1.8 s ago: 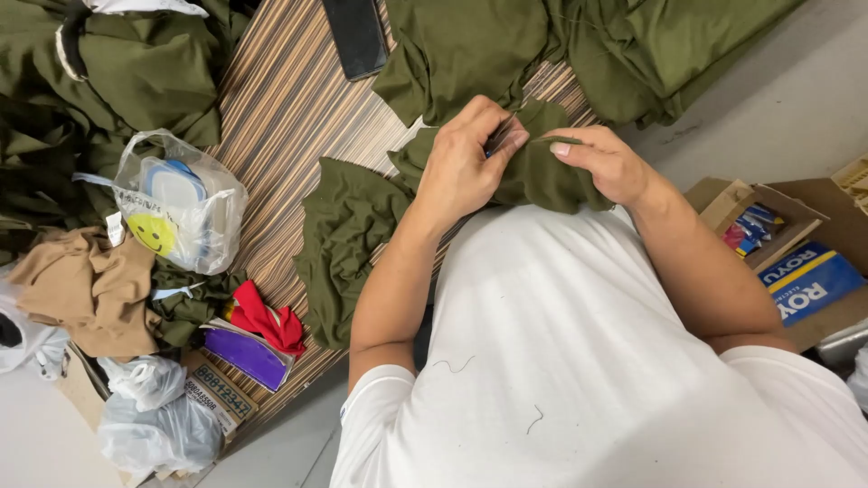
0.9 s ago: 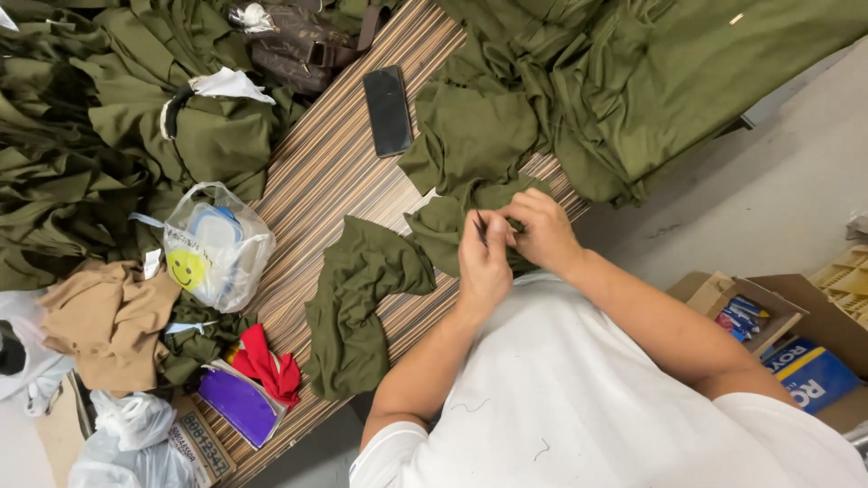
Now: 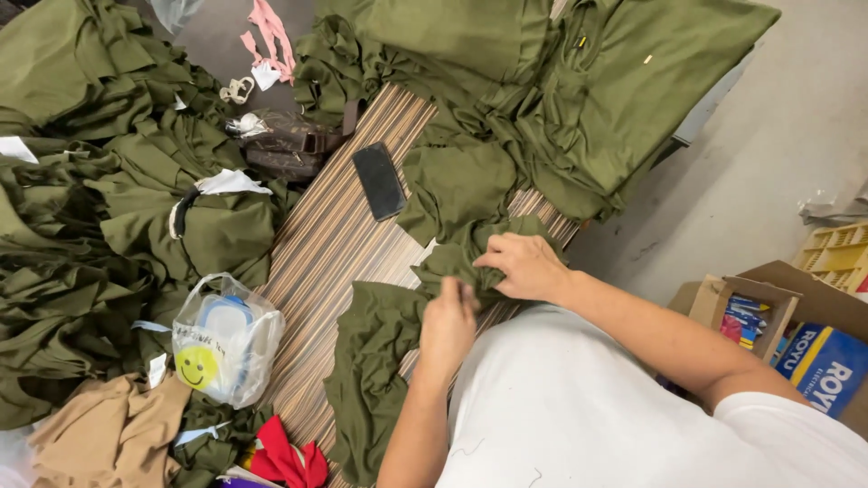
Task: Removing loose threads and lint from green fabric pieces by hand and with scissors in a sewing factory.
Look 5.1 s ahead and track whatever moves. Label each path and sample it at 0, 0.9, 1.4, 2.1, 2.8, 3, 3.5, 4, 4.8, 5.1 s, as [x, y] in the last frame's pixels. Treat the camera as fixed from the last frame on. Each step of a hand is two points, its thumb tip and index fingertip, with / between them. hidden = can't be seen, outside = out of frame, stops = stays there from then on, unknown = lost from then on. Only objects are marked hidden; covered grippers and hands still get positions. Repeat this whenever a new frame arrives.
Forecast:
olive green fabric piece: [468, 260] [473, 259] [470, 273] [429, 303] [455, 305] [470, 297] [470, 279] [482, 262] [496, 247] [496, 251]
small black thread snips: [461, 291] hidden hidden hidden [413, 306] [417, 308] hidden hidden [476, 279] [471, 282]
left hand: [467, 293]/[465, 294] [481, 296]/[468, 316] [444, 290]/[434, 309] [406, 316]/[388, 351] [439, 297]/[417, 321] [442, 295]/[421, 319] [483, 292]/[466, 309] [478, 263]/[465, 292] [500, 257]/[480, 282] [493, 260]/[476, 284]
right hand: [489, 277]/[484, 266] [480, 297]/[464, 281] [459, 310]/[449, 301] [450, 297]/[459, 291] [496, 289]/[501, 296] [496, 309]/[484, 292] [508, 297]/[515, 284] [510, 262]/[512, 260] [530, 264]/[534, 259] [537, 259]/[546, 250]

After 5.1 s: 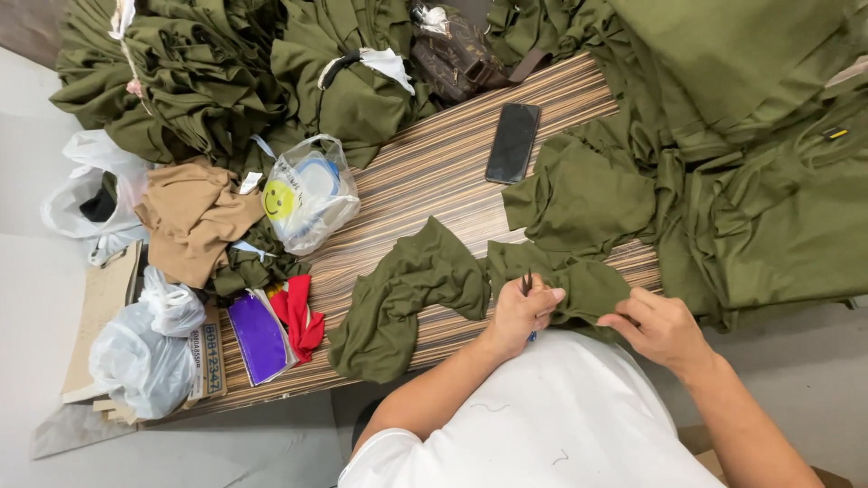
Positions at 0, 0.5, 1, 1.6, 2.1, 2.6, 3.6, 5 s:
olive green fabric piece: [570, 285] [557, 279] [553, 283] [550, 278] [563, 287] [554, 274] [574, 274] [541, 279]
small black thread snips: [528, 296] [532, 284] [511, 277] [526, 286] [513, 290] [508, 282] [496, 266] hidden
left hand: [561, 291]/[531, 300] [567, 281]/[533, 292] [543, 272]/[510, 286] [544, 259]/[522, 280] [543, 284]/[520, 296] [579, 304]/[577, 295] [520, 265]/[510, 274] [313, 163]/[311, 163]
right hand: [602, 318]/[617, 317] [576, 312]/[576, 307] [575, 300]/[584, 295] [567, 305]/[575, 299] [579, 342]/[589, 336] [592, 304]/[589, 301] [653, 228]/[656, 237] [545, 278]/[545, 220]

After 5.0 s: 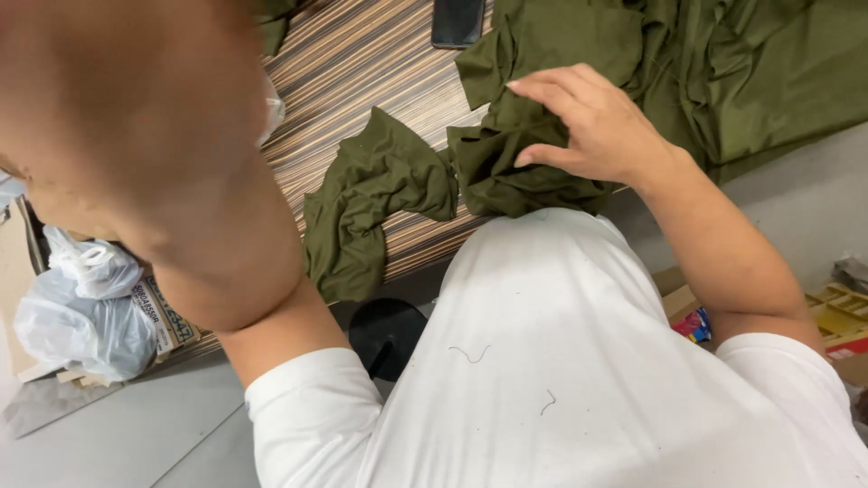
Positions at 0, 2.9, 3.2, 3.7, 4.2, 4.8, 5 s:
olive green fabric piece: [515, 165] [556, 170] [557, 161] [536, 150] [563, 166] [568, 146] [578, 161]
small black thread snips: hidden [532, 142] [530, 122] hidden hidden [539, 200] [582, 144]
clump of loose green threads: hidden hidden hidden [683, 255] [812, 240] hidden hidden
left hand: [142, 41]/[130, 40] [544, 157]/[537, 141] [546, 137]/[539, 105] [585, 159]/[604, 136] [596, 130]/[593, 104] [540, 199]/[543, 191] [581, 151]/[591, 140]
right hand: [519, 163]/[514, 86] [856, 261]/[815, 229] [727, 248]/[717, 271] [695, 270]/[685, 283] [719, 280]/[768, 255] [686, 258]/[694, 250] [698, 270]/[695, 245]

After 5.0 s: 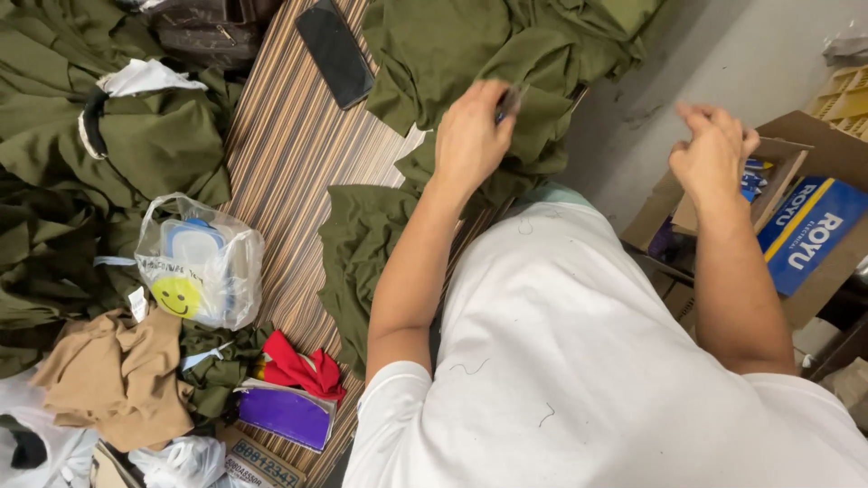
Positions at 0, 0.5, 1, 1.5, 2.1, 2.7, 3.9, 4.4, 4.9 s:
olive green fabric piece: [515, 122] [521, 126] [524, 135] [537, 154] [509, 129] [532, 142] [523, 142] [518, 142] [531, 132]
small black thread snips: [506, 106] [553, 55] [480, 62] [425, 185] [451, 147] [455, 137] [437, 130] [432, 128] [467, 118]
left hand: [509, 112]/[511, 98] [543, 72]/[541, 54] [505, 57]/[504, 60] [463, 175]/[460, 192] [488, 127]/[482, 126] [497, 117]/[496, 118] [481, 108]/[477, 117] [470, 103]/[465, 115] [504, 96]/[496, 104]
right hand: [690, 142]/[672, 123] [633, 99]/[642, 79] [549, 66]/[543, 54] [554, 42]/[530, 30] [555, 74]/[534, 79] [549, 106]/[541, 103] [538, 116]/[534, 113] [533, 101]/[512, 95] [534, 94]/[519, 91]

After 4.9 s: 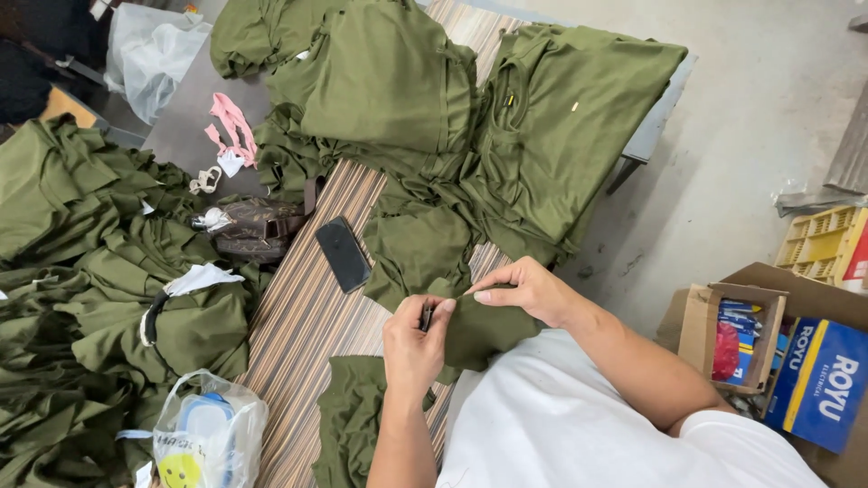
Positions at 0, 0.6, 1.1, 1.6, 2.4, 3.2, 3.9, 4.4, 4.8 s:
olive green fabric piece: [477, 325] [474, 316] [488, 309] [474, 309] [473, 311] [474, 313] [465, 318] stops
small black thread snips: [426, 319] [436, 312] [467, 301] [467, 304] [467, 303] [466, 303] [456, 306] [453, 316] [450, 311]
left hand: [452, 302]/[448, 306] [435, 307]/[436, 278] [473, 304]/[458, 274] [475, 308]/[453, 281] [474, 308]/[454, 281] [470, 307]/[453, 281] [464, 309]/[443, 285] stops
right hand: [477, 297]/[467, 293] [461, 271]/[453, 269] [476, 269]/[467, 263] [486, 277]/[471, 269] [486, 276]/[471, 272] [483, 278]/[468, 275] [475, 298]/[461, 289] [470, 291]/[455, 285] [467, 293]/[454, 288]

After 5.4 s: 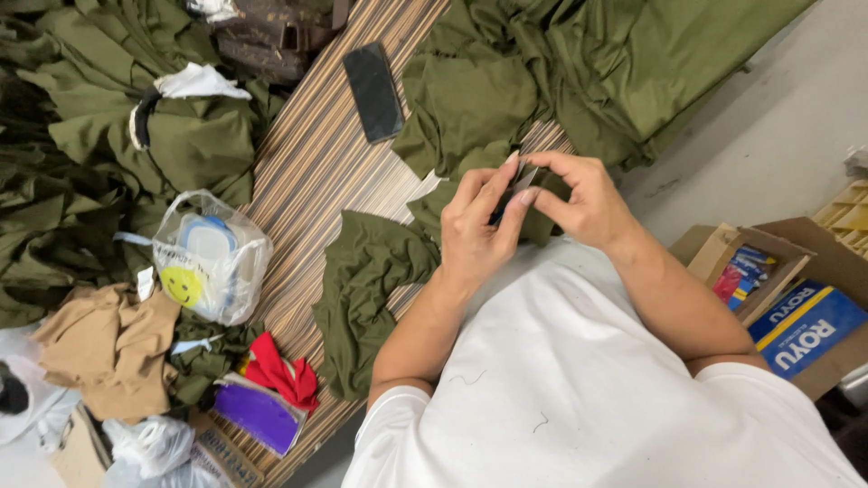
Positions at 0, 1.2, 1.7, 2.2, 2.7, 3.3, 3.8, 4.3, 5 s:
olive green fabric piece: [515, 201] [504, 209] [475, 216] [471, 214] [457, 219] [459, 216] [479, 217] [468, 235] [469, 215]
small black thread snips: [513, 191] [484, 216] [487, 227] [456, 218] [440, 219] [426, 214] [435, 219] [432, 227] [403, 216]
left hand: [528, 192]/[513, 158] [510, 204]/[505, 186] [505, 218]/[498, 201] [468, 204]/[469, 204] [450, 205]/[456, 206] [438, 200]/[453, 207] [449, 201]/[457, 209] [452, 224]/[444, 195] [433, 200]/[432, 197]
right hand: [531, 187]/[518, 166] [524, 220]/[516, 184] [504, 238]/[494, 210] [488, 222]/[486, 211] [469, 212]/[466, 207] [465, 220]/[457, 212] [475, 209]/[462, 205] [458, 220]/[451, 213] [505, 153]/[509, 181]

